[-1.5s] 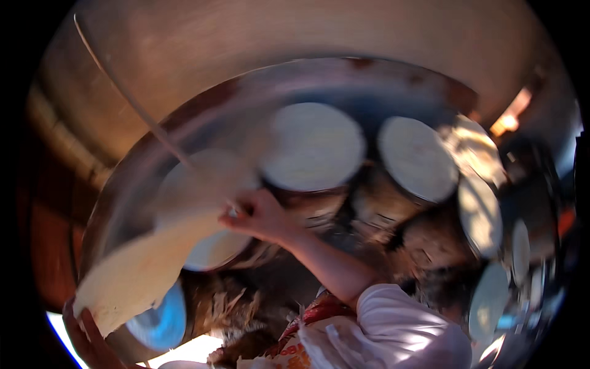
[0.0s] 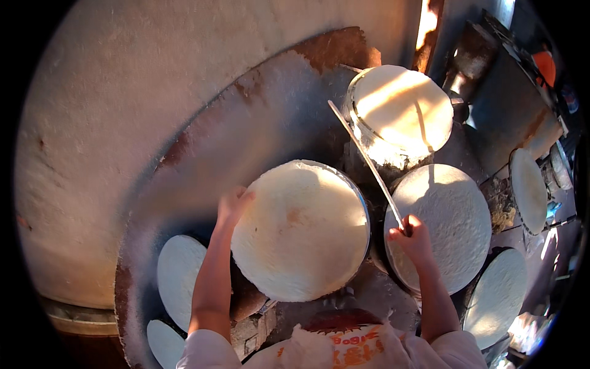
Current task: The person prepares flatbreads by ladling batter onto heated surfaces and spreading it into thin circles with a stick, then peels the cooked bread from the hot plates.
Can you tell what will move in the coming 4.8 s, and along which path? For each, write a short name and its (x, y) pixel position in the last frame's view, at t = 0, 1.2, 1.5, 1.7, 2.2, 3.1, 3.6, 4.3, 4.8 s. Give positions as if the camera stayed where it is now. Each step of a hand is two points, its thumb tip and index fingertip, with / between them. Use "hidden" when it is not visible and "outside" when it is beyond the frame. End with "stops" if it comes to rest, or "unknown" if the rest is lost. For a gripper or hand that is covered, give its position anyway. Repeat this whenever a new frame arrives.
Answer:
long flat wooden spreading stick: (371, 166) (572, 170) hidden (552, 206) (540, 252) (472, 267) (160, 326) (131, 352) outside
thin round cooked flatbread: (300, 231) (512, 208) (547, 181) (527, 190) stops
dark greasing cloth pad: hidden hidden hidden hidden hidden hidden (398, 239) (286, 289) outside
left hand: (253, 196)/(250, 196) (510, 161)/(514, 143) (529, 180)/(532, 180) (503, 190)/(508, 188) (501, 264)/(505, 248) (440, 349)/(446, 344) (254, 367)/(260, 366) (209, 364)/(211, 358) outside
right hand: (393, 230)/(406, 232) (542, 219)/(547, 223) (557, 215)/(558, 218) (532, 218)/(532, 217) (526, 259)/(521, 253) (495, 347)/(497, 340) (406, 248)/(405, 240) (308, 301)/(300, 298) (243, 359)/(241, 360)

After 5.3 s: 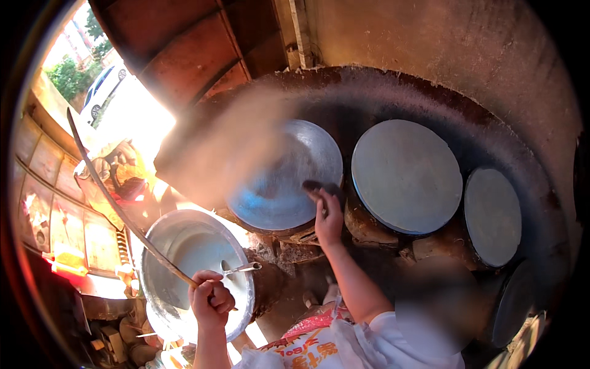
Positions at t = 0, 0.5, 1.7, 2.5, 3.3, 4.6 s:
long flat wooden spreading stick: (120, 212) (147, 158) (133, 230) (133, 193) (477, 350) (319, 289)
dark greasing cloth pad: (318, 190) (325, 170) (261, 125) (327, 186) outside hidden
metal ladle: (239, 268) (239, 268) (239, 268) (239, 268) hidden (225, 275)
left hand: (206, 278)/(218, 277) (209, 232)/(222, 231) (191, 266)/(198, 260) (193, 245)/(200, 241) outside (249, 248)/(248, 248)
right hand: (322, 193)/(322, 185) (326, 178)/(327, 174) (255, 140)/(254, 137) (319, 212)/(315, 202) outside (356, 341)/(353, 329)

